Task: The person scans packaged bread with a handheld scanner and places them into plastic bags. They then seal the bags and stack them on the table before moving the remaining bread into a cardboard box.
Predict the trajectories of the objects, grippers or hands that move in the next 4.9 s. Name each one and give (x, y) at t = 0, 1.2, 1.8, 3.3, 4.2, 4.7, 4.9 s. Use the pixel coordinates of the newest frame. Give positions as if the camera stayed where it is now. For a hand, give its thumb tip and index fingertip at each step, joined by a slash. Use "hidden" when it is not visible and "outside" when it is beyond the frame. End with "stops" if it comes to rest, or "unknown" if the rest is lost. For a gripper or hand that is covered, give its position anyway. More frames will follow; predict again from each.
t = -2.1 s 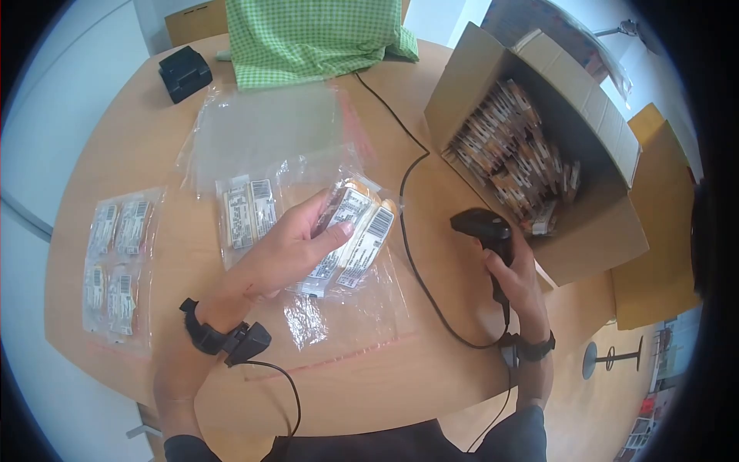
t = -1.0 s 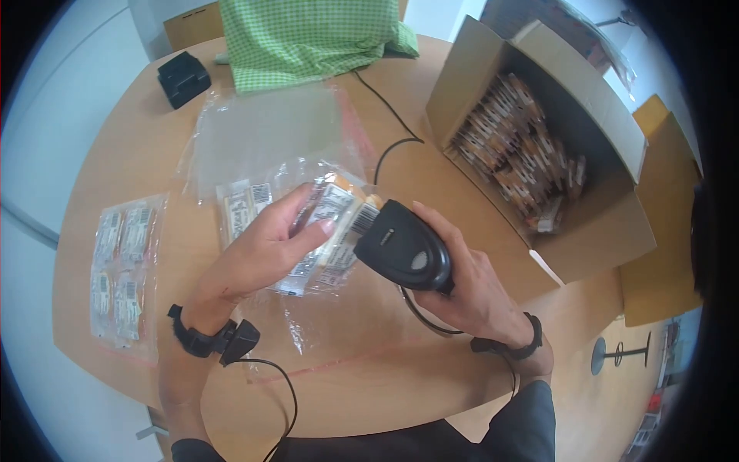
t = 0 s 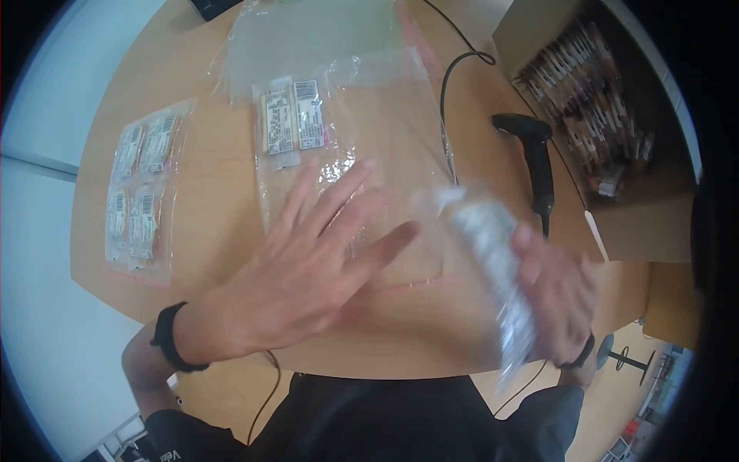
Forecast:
black handheld barcode scanner: (535, 150) (535, 150) (535, 150) (503, 141) (543, 173) stops
wrapped bread packet: (491, 266) (389, 93) stops
wrapped bread packet: hidden hidden (620, 51) (416, 100) (438, 209) (405, 305) (358, 229)
clear plastic bag with red strip: (352, 179) (364, 171) (369, 173) (369, 173) (369, 173) (359, 182) (353, 178)
left hand: (387, 282)/(402, 223) (351, 344)/(357, 303) (402, 336)/(431, 273) (416, 98)/(409, 80) (386, 227)/(390, 208) (339, 286)/(345, 266) (338, 287)/(347, 270)
right hand: (506, 287)/(513, 257) (388, 287)/(381, 258) (629, 78)/(632, 74) (493, 183)/(523, 93) (465, 255)/(489, 192) (424, 333)/(407, 308) (403, 299)/(379, 257)

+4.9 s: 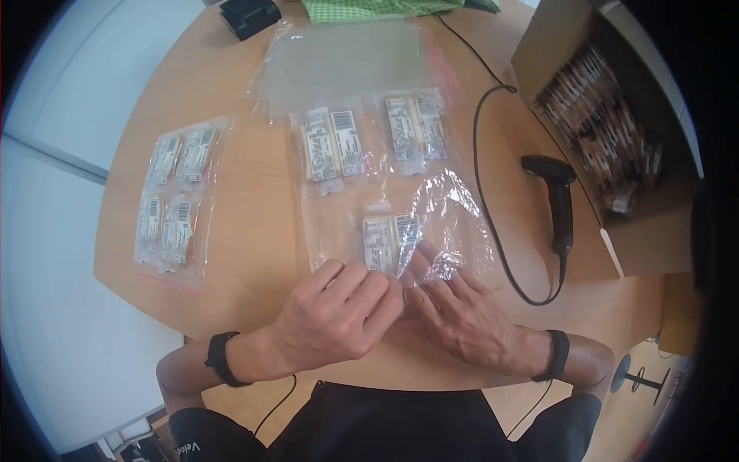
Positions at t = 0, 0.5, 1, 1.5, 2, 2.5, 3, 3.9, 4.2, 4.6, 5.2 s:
black handheld barcode scanner: (559, 194) (559, 194) (559, 194) (559, 194) (559, 194) (559, 192) (537, 202) (568, 198) (565, 204) stops
wrapped bread packet: (390, 245) (349, 224) (374, 253) stops
wrapped bread packet: hidden hidden hidden (618, 98) (488, 190) (437, 170) (440, 176) (428, 190) (498, 243) (455, 367) (447, 289)
left hand: (371, 297)/(381, 281) (392, 315)/(396, 264) (367, 298)/(378, 234) (447, 278)/(458, 212) (478, 141)/(511, 163) (459, 146)/(457, 132) (463, 154)/(460, 137) (398, 144)/(412, 168) (488, 226)/(494, 228) (409, 298)/(403, 278) (396, 279)/(405, 257)
right hand: (429, 312)/(408, 272) (406, 337)/(391, 300) (620, 92)/(628, 77) (622, 97)/(629, 100) (512, 279)/(536, 278) (556, 197)/(567, 164) (534, 240)/(559, 159) (557, 210)/(579, 172) (506, 277)/(521, 229) (478, 394)/(467, 387) (444, 352)/(449, 344)

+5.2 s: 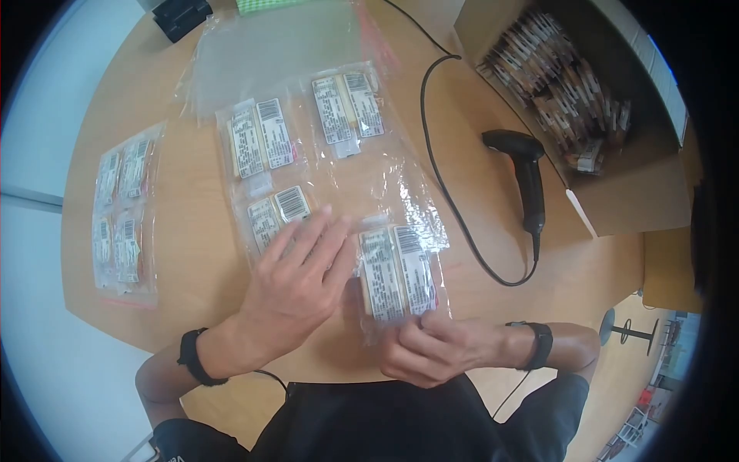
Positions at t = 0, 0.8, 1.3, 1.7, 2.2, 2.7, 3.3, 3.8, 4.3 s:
wrapped bread packet: (260, 137) (260, 137) (258, 132) (259, 131) (274, 149) (241, 149) (104, 186) (104, 179) (104, 179)
wrapped bread packet: (348, 107) (348, 107) (338, 111) (342, 114) (359, 159) (338, 157) (139, 167) stops
wrapped bread packet: (282, 222) (282, 222) (269, 223) (271, 221) (255, 243) (204, 250) (97, 249) stops
wrapped bread packet: (396, 274) (380, 211) (372, 204) (369, 213) (347, 271) (296, 287) (138, 247) (127, 246) (127, 246)
clear plastic bag with red strip: (333, 185) (322, 188) (311, 176) (313, 177) (308, 214) (265, 223) (121, 221) (117, 213) (117, 213)
clear plastic bag with red strip: hidden hidden hidden hidden hidden hidden (256, 51) (256, 51) (274, 46)
left hand: (337, 271)/(341, 246) (314, 347)/(311, 295) (244, 279)/(234, 280) (237, 267)/(228, 259) (234, 285)/(259, 294) (192, 296)/(214, 303) (97, 276)/(109, 284) (79, 304)/(71, 292) (175, 215)/(180, 191)
right hand: (401, 341)/(405, 332) (447, 270)/(432, 262) (435, 242)/(441, 250) (415, 250)/(419, 245) (400, 301)/(390, 286) (338, 115)/(346, 107) (144, 128)/(142, 126) (288, 67)/(297, 62) (322, 78)/(328, 73)

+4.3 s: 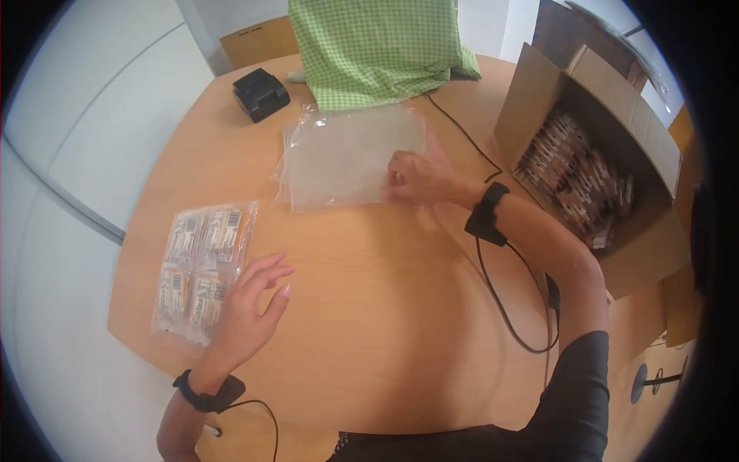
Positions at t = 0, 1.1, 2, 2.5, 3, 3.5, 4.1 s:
black handheld barcode scanner: (553, 293) (553, 293) (553, 293) (551, 254) (512, 255) (536, 243) (546, 259)
clear plastic bag with red strip: (356, 156) (351, 248) (391, 291) stops
wrapped bread packet: hidden hidden (520, 233) (445, 229) (447, 236) (432, 228) (453, 311)
left hand: (284, 289)/(289, 271) (407, 266)/(405, 231) (479, 234)/(491, 232) (438, 216)/(443, 214) (440, 228)/(442, 222) (422, 217)/(427, 214) (449, 294)/(449, 282)
right hand: (394, 189)/(398, 184) (372, 344)/(364, 333) (524, 280)/(522, 257) (551, 263)/(565, 231) (514, 280)/(523, 220) (529, 261)/(541, 217) (480, 329)/(483, 286)

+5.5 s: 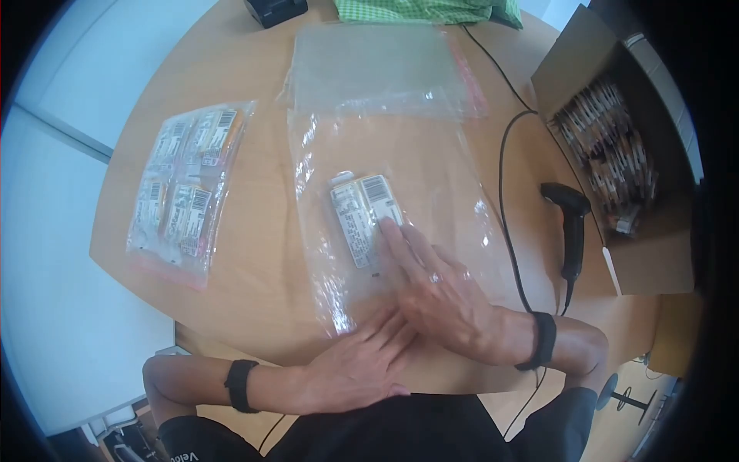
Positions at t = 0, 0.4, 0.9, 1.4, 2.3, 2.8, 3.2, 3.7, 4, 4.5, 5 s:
black handheld barcode scanner: (574, 223) (574, 223) (574, 223) (574, 223) (574, 223) (552, 213) (545, 210) (574, 220) stops
clear plastic bag with red strip: (398, 219) (389, 221) (399, 212) (428, 212) (428, 212) (428, 212) (428, 212) (428, 212) (428, 212) (404, 216) (401, 217)
wrapped bread packet: (368, 217) (341, 186) (340, 156) (342, 151) (336, 159) stops
wrapped bread packet: hidden hidden hidden hidden (468, 162) (472, 171) (472, 175) (437, 181) (488, 232) (502, 365) (440, 250)
left hand: (405, 395)/(414, 338) (401, 391)/(404, 334) (402, 382)/(415, 335) (358, 246)/(369, 182) (477, 162)/(474, 143) (474, 171)/(474, 153) (474, 181)/(475, 164) (430, 156)/(438, 161) (478, 238)/(478, 229) (408, 293)/(405, 283) (413, 368)/(410, 330)
right hand: (412, 288)/(386, 243) (378, 289)/(360, 243) (404, 369)/(388, 332) (621, 116)/(627, 111) (582, 239)/(609, 207) (547, 246)/(575, 170) (538, 242)/(569, 165) (564, 228)/(589, 195) (513, 285)/(534, 227) (494, 393)/(499, 390) (449, 348)/(437, 313)

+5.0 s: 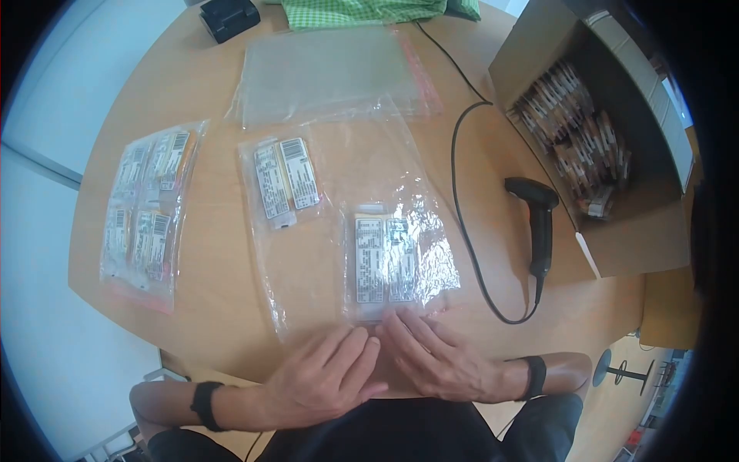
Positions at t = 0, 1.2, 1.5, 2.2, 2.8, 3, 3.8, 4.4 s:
black handheld barcode scanner: (540, 215) (540, 215) (540, 215) (541, 212) (504, 211) (498, 210) (528, 215) (528, 215)
wrapped bread packet: (386, 259) (370, 142) stops
wrapped bread packet: hidden hidden (629, 164) (427, 159) (425, 176) (424, 176) (389, 228) (397, 384)
left hand: (376, 377)/(367, 340) (356, 379)/(374, 354) (401, 366)/(414, 309) (427, 150)/(430, 137) (430, 182)/(425, 156) (431, 187)/(426, 157) (402, 230)/(405, 227) (331, 319)/(335, 309)
right hand: (413, 353)/(396, 320) (623, 153)/(631, 143) (634, 181)/(635, 179) (543, 222)/(571, 189) (495, 243)/(521, 162) (489, 241)/(513, 160) (460, 301)/(496, 215) (426, 398)/(412, 387)

